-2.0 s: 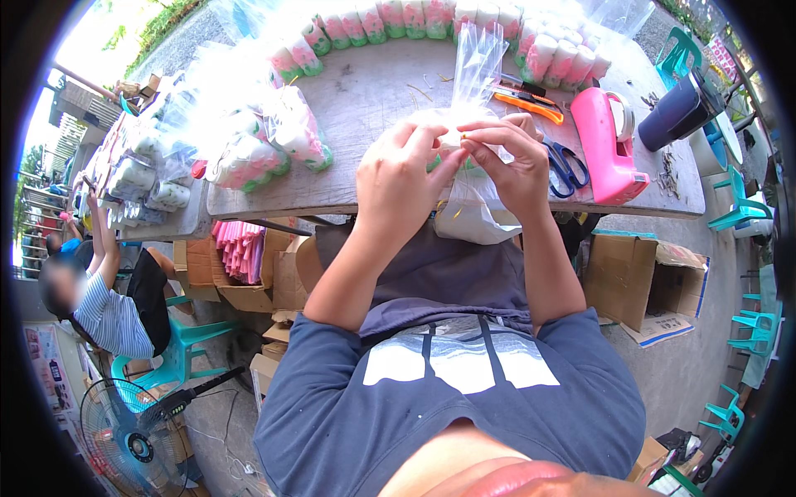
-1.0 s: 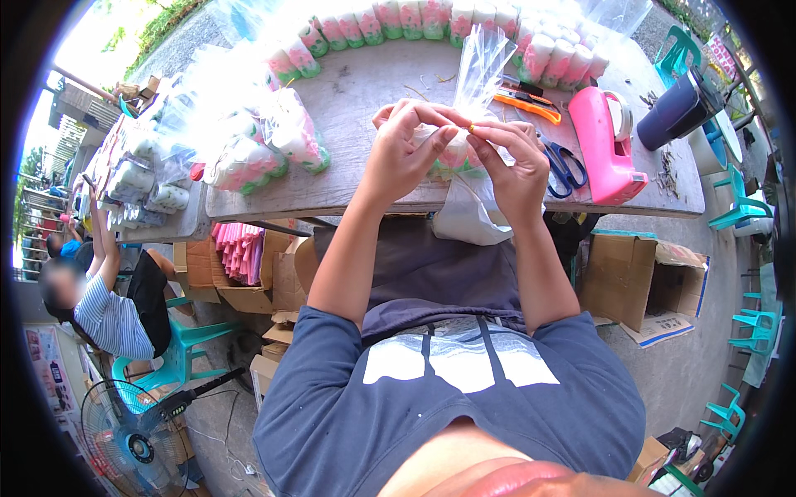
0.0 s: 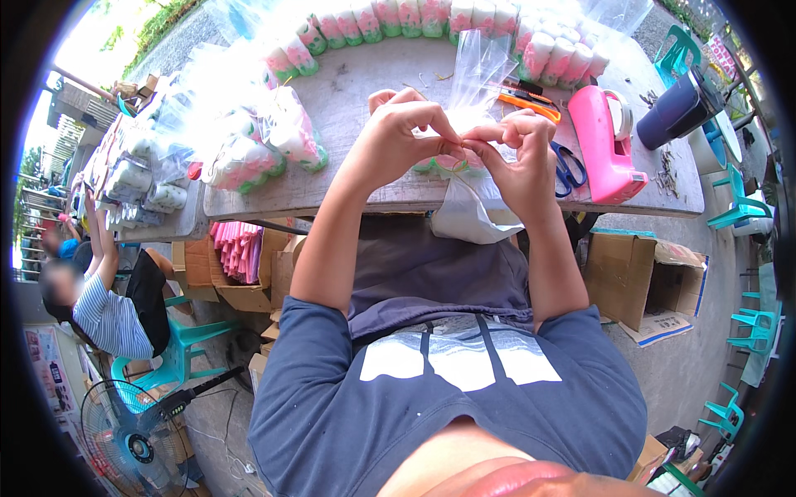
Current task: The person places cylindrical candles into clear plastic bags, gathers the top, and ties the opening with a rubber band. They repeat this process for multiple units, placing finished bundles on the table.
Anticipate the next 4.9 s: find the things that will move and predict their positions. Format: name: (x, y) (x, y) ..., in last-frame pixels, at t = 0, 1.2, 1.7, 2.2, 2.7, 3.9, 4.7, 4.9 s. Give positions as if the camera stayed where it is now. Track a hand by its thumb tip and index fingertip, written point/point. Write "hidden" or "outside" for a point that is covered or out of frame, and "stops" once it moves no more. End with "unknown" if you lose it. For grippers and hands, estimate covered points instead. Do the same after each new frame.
left hand: (459, 155)/(451, 138) (447, 139)/(450, 122) (451, 145)/(450, 127) (447, 156)/(455, 145) (441, 156)/(451, 128) (434, 140)/(443, 131) (448, 146)/(446, 135) (449, 147)/(447, 135)
right hand: (471, 141)/(504, 131) (470, 135)/(464, 124) (467, 137)/(466, 127) (469, 136)/(463, 125) (463, 136)/(469, 123) (462, 136)/(463, 128) (456, 141)/(458, 134) (461, 141)/(460, 136)

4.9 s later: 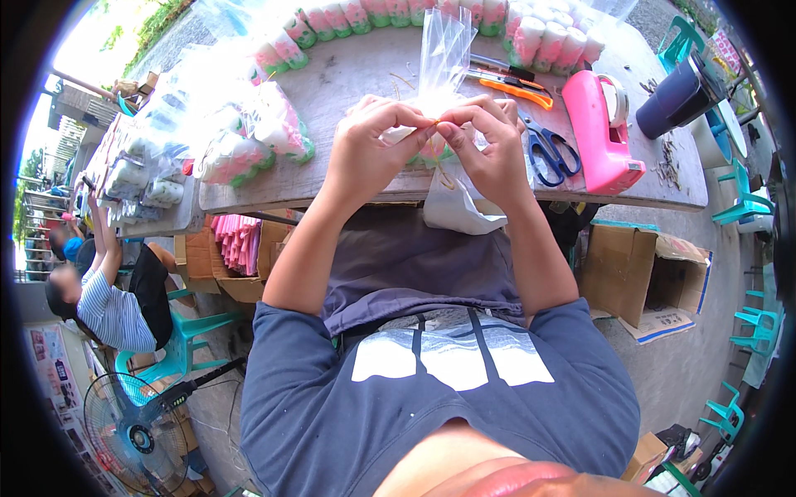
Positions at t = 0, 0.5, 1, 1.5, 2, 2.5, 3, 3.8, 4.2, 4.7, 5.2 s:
left hand: (429, 135)/(427, 123) (414, 139)/(427, 122) (420, 130)/(418, 120) (426, 133)/(419, 124) (422, 125)/(417, 121) (413, 120)/(410, 116) (419, 129)/(408, 113) (429, 138)/(410, 126) (428, 139)/(408, 123) (425, 130)/(413, 123) (407, 137)/(400, 133)
right hand: (441, 129)/(441, 124) (448, 121)/(446, 116) (439, 130)/(443, 118) (436, 136)/(442, 126) (441, 133)/(451, 130) (456, 130)/(465, 124) (455, 139)/(466, 134) (446, 129)/(454, 123) (458, 139)/(466, 131) (472, 135)/(477, 123) (463, 135)/(468, 119)

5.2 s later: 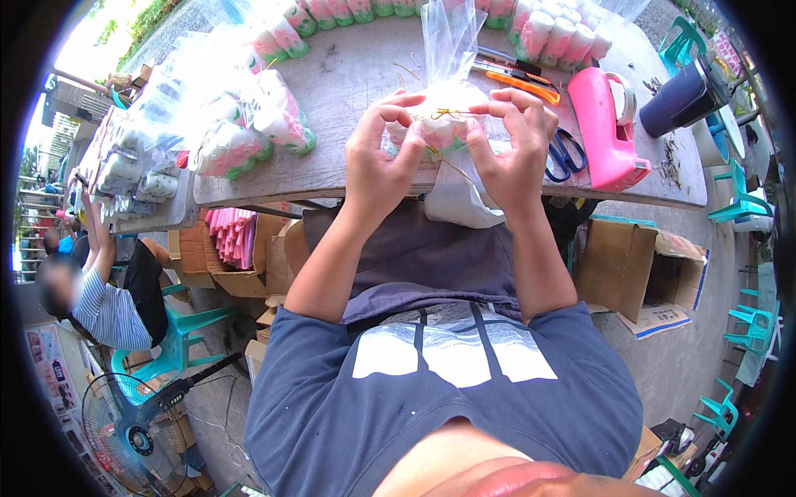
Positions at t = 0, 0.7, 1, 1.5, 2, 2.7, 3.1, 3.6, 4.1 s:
clear plastic bag of pink-and-white candles: (445, 118) (445, 116) (445, 116) (443, 115) (444, 114) (444, 114) (444, 114) (444, 103) (324, 38)
blue-handled scissors: (561, 149) (561, 149) (561, 149) (561, 149) (545, 131) (501, 207) (490, 188) (555, 123) (536, 122)
left hand: (415, 128)/(408, 124) (439, 120)/(425, 106) (431, 117)/(423, 108) (426, 118)/(421, 113) (442, 135)/(421, 122) (422, 141)/(414, 130) (419, 137)/(412, 128) (444, 136)/(410, 93) (340, 50)/(314, 57)
right hand: (473, 128)/(477, 112) (458, 125)/(470, 114) (453, 120)/(460, 111) (456, 110)/(467, 109) (551, 152)/(562, 133) (502, 237)/(489, 181) (484, 212)/(474, 166) (559, 145)/(573, 118) (542, 56)/(552, 38)

